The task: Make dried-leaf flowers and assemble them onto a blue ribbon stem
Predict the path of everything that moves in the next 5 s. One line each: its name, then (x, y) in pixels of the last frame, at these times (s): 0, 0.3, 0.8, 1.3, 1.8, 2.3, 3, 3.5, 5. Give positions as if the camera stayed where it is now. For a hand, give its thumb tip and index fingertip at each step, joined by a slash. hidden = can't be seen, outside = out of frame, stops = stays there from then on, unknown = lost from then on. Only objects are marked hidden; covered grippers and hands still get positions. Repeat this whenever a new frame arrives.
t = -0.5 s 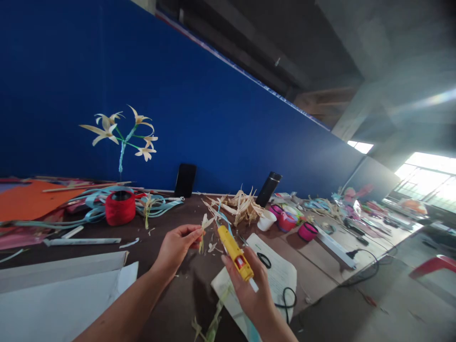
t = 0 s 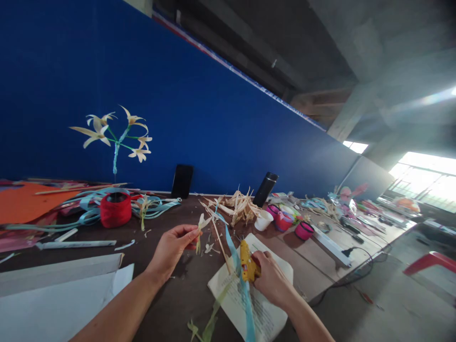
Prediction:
right hand: (258, 278)/(252, 263) (253, 254)/(249, 241) (208, 233)/(204, 231) (208, 234)/(205, 235) (207, 235)/(204, 237) (205, 235)/(201, 234) (202, 238)/(202, 235) (208, 237)/(214, 225) (212, 233)/(215, 223)

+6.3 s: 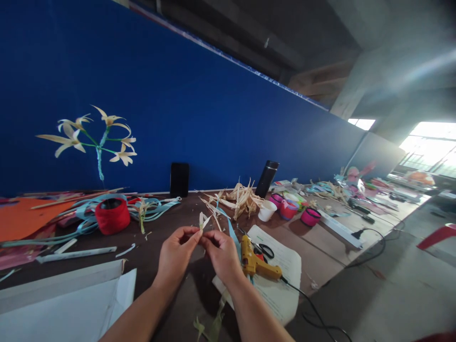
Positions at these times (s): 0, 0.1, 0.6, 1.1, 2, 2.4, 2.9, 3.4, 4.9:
small dried-leaf flower: (202, 226) (202, 226) (207, 226) (205, 228) (201, 233) (200, 230) (196, 227) stops
dried leaf petal: hidden hidden hidden hidden hidden hidden hidden (211, 243) (205, 220)
left hand: (201, 231)/(198, 232) (202, 232)/(199, 232) (204, 233)/(204, 232) (204, 233)/(209, 235) (202, 238)/(202, 242) (200, 235)/(200, 234) (196, 230)/(199, 227) (195, 228)/(197, 225) (193, 228)/(194, 226)
right hand: (201, 238)/(198, 243) (202, 238)/(201, 242) (206, 235)/(207, 240) (205, 238)/(207, 243) (204, 243)/(205, 245) (204, 241)/(206, 232) (232, 228)/(229, 229) (222, 240)/(217, 239) (208, 217)/(206, 222)

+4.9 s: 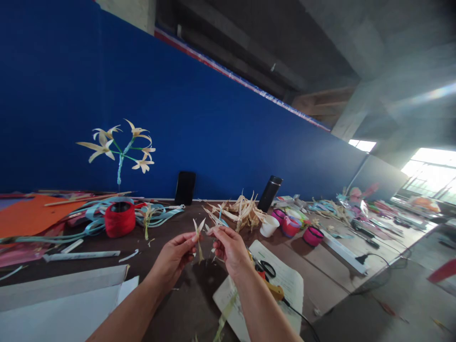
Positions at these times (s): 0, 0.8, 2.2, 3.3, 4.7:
dried leaf petal: (210, 231) (209, 231) (205, 240) (202, 233) (210, 227)
right hand: (214, 228)/(211, 232) (211, 231)/(208, 235) (209, 242)/(205, 243) (203, 241)/(204, 241) (209, 230)/(209, 230)

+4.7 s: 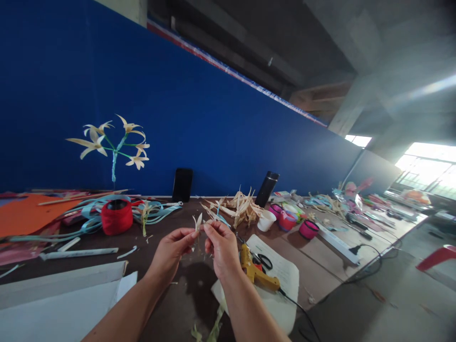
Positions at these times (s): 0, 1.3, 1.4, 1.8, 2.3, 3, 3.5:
right hand: (206, 225)/(206, 225) (206, 226)/(206, 227) (206, 226)/(205, 227) (206, 226)/(206, 227) (206, 226)/(207, 225) (213, 223)/(212, 222) (264, 257)/(261, 256)

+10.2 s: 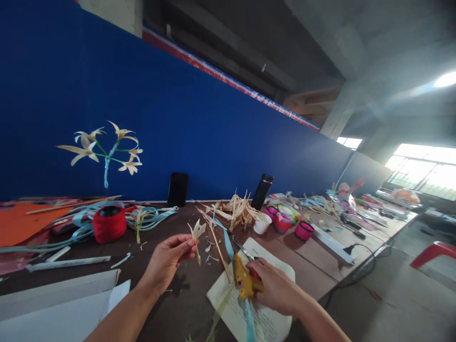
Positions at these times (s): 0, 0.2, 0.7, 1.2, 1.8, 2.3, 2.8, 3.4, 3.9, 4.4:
yellow hot glue gun: (244, 278) (252, 284) stops
right hand: (264, 293)/(249, 271) (251, 253)/(244, 246) (204, 239)/(199, 242) (204, 240)/(200, 242) (204, 240)/(200, 243) (207, 241)/(203, 246) (206, 242)/(201, 246) (203, 242)/(200, 244) (205, 246)/(211, 231) (207, 245)/(210, 230)

